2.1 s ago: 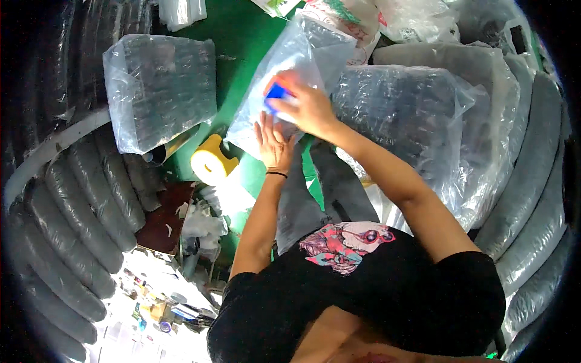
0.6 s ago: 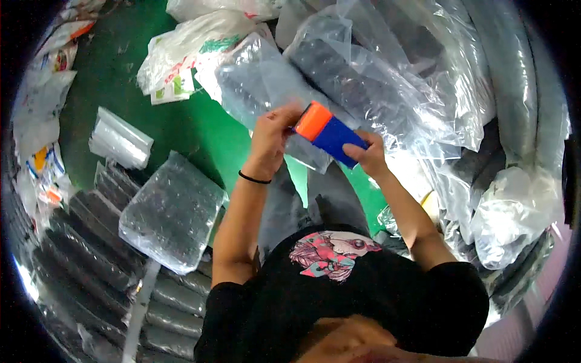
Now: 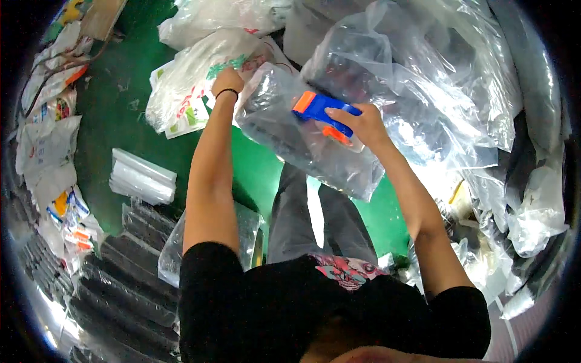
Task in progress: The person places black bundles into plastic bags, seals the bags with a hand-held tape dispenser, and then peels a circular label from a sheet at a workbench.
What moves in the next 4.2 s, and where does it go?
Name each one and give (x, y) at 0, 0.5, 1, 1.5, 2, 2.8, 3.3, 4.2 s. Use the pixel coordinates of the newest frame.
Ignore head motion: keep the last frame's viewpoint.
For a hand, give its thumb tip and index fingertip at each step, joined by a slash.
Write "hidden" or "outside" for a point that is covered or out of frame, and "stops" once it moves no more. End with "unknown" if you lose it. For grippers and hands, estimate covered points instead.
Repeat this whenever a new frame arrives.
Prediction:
blue and orange tape dispenser: (325, 113) (380, 197) (336, 114) (230, 240) (423, 197) (454, 22) stops
black bundle in clear plastic bag: (304, 134) (336, 168) (294, 186) (233, 274) (248, 258) (231, 247) stops
black bundle in clear plastic bag: (386, 82) (386, 82) (386, 82) (386, 82) (386, 82) (357, 96) (324, 154) (329, 149)
left hand: (257, 71)/(245, 66) (287, 100)/(274, 76) (242, 193)/(239, 192) (220, 284)/(216, 275) (273, 241)/(263, 228) (349, 185)/(354, 177) (272, 227)/(263, 221) (344, 140)/(342, 129)
right hand: (330, 115)/(341, 122) (385, 197)/(392, 205) (327, 137)/(343, 128) (233, 246)/(242, 232) (418, 210)/(421, 192) (437, 132)/(456, 103) (426, 179)/(436, 164) (451, 52)/(458, 30)

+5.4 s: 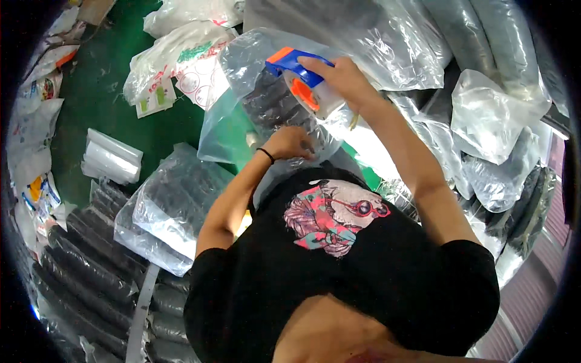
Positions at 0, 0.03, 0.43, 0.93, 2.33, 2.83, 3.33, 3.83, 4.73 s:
blue and orange tape dispenser: (302, 77) (305, 79) (307, 80) (371, 181) outside stops
black bundle in clear plastic bag: (277, 104) (278, 103) (270, 90) (269, 93) (261, 104) (272, 99) (263, 107) stops
left hand: (311, 155)/(306, 139) (313, 163)/(310, 148) (298, 117)/(298, 115) (286, 84)/(281, 83) (263, 107)/(259, 106) (182, 150)/(168, 147) (288, 110)/(276, 84) (286, 96)/(291, 80) (284, 97)/(275, 72)
right hand: (304, 62)/(307, 77) (303, 66)/(308, 80) (310, 73)/(315, 84) (372, 194)/(376, 194) (311, 86)/(315, 73) (273, 127)/(257, 89) (346, 67)/(351, 59) (287, 95)/(283, 87) (319, 151)/(318, 144)

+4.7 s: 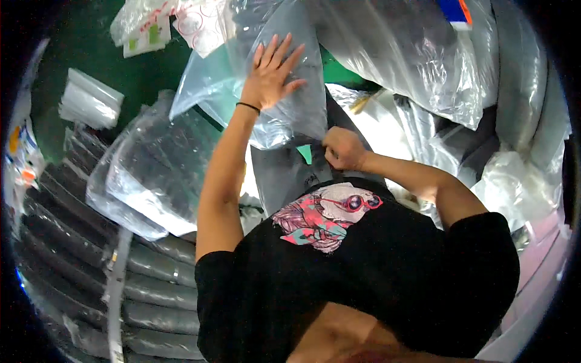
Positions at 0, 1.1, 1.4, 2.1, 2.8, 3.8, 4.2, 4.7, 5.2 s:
black bundle in clear plastic bag: (272, 73) (309, 83) (310, 76) (325, 74) (288, 74) (275, 94) (254, 100) (268, 101) (277, 65)
left hand: (304, 81)/(302, 48) (336, 86)/(340, 66) (333, 142)/(341, 123) (330, 133)/(348, 122) (316, 78)/(304, 57) (310, 82)/(279, 75) (277, 92)/(240, 86) (264, 170)/(252, 169) (281, 129)/(272, 109)
right hand: (326, 152)/(328, 144) (345, 127)/(349, 128) (357, 122)/(354, 122) (369, 100)/(371, 84) (322, 127)/(316, 125) (205, 109)/(199, 109) (261, 104)/(258, 105) (312, 99)/(307, 100) (317, 86)/(312, 83)

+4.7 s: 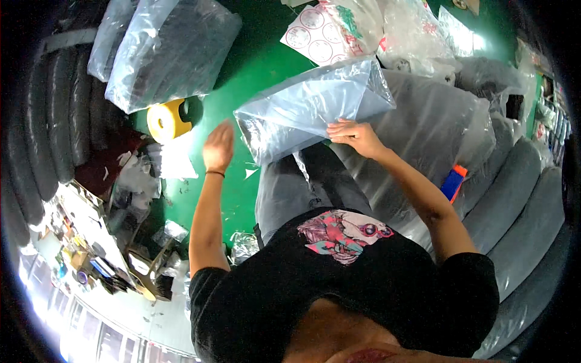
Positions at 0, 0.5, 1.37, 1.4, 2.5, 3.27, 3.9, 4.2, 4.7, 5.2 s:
blue and orange tape dispenser: (453, 184) (453, 184) (453, 184) (453, 184) (454, 193) (350, 129) (340, 117) (370, 160) (352, 148) (348, 141)
black bundle in clear plastic bag: (313, 107) (342, 102) (321, 101) (325, 101) (333, 101) (316, 83) (334, 105) (330, 107) (330, 98) (358, 122)
left hand: (236, 137)/(231, 124) (290, 130)/(308, 113) (294, 135)/(322, 124) (294, 134)/(322, 125) (285, 128)/(316, 121) (286, 113)/(311, 105) (312, 138)/(326, 91) (310, 134)/(332, 101) (324, 93)/(319, 73) (338, 95)/(342, 99)
right hand: (335, 140)/(330, 137) (342, 139)/(340, 134) (384, 59)/(381, 66) (387, 61)/(383, 70) (448, 190)/(458, 202) (353, 134)/(353, 140) (347, 118)/(351, 123) (376, 175)/(371, 175) (356, 162)/(359, 156) (357, 159)/(359, 146)

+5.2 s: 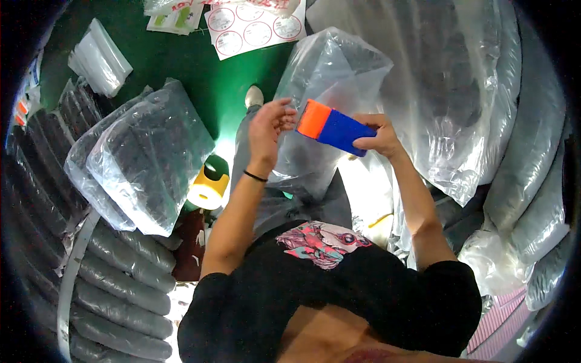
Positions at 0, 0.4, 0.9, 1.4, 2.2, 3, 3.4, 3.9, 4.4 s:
blue and orange tape dispenser: (334, 128) (331, 129) (354, 138) (334, 138) (353, 185) (342, 165) (296, 199) (483, 99) (479, 70)
black bundle in clear plastic bag: (327, 100) (327, 100) (327, 102) (332, 102) (388, 121) (357, 132) (378, 156) (377, 125) (354, 126)
left hand: (280, 107)/(289, 103) (297, 103)/(305, 110) (334, 145)/(307, 95) (328, 162)/(337, 140) (367, 140)/(361, 156) (377, 82)/(386, 51) (398, 98)/(413, 71) (377, 184)/(395, 171) (348, 141)/(325, 123)
right hand: (354, 146)/(348, 127) (350, 147)/(350, 131) (359, 148)/(365, 133) (339, 124)/(341, 134) (348, 203)/(362, 203) (348, 179)/(346, 180) (318, 192)/(306, 197) (480, 119)/(496, 125) (398, 120)/(381, 113)

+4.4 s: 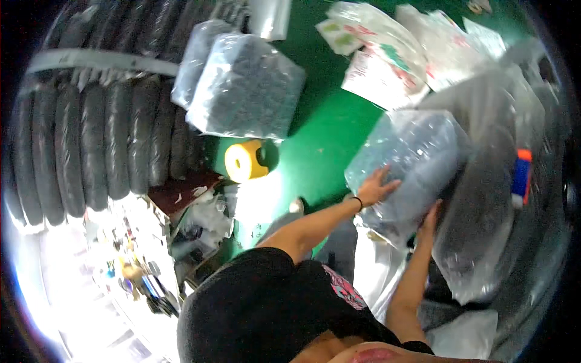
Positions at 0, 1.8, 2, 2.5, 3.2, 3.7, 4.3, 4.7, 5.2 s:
blue and orange tape dispenser: (521, 178) (239, 224) (180, 245) (146, 238) (143, 231) stops
black bundle in clear plastic bag: (409, 172) (201, 165) (201, 165) (201, 165) hidden hidden hidden hidden hidden
white paper note with handwriting: hidden hidden hidden hidden (122, 211) (124, 216) (132, 222) stops
sheet of red circular labels: hidden hidden hidden hidden (116, 197) (116, 197) (115, 191) (119, 232) (116, 262)
left hand: (397, 185)/(386, 165) (284, 294)/(287, 292) (265, 302)/(269, 301) (194, 291)/(196, 291) (152, 241)/(148, 235) (151, 242)/(148, 237) (153, 241)/(150, 235) (152, 241)/(149, 236) (122, 260)/(122, 251)
right hand: (441, 200)/(429, 194) (232, 206)/(236, 206) (178, 242)/(182, 243) (148, 240)/(150, 236) (135, 219)/(136, 215) (130, 216)/(132, 212) (118, 183)/(120, 182) (121, 224)/(121, 223) (118, 253)/(118, 253)

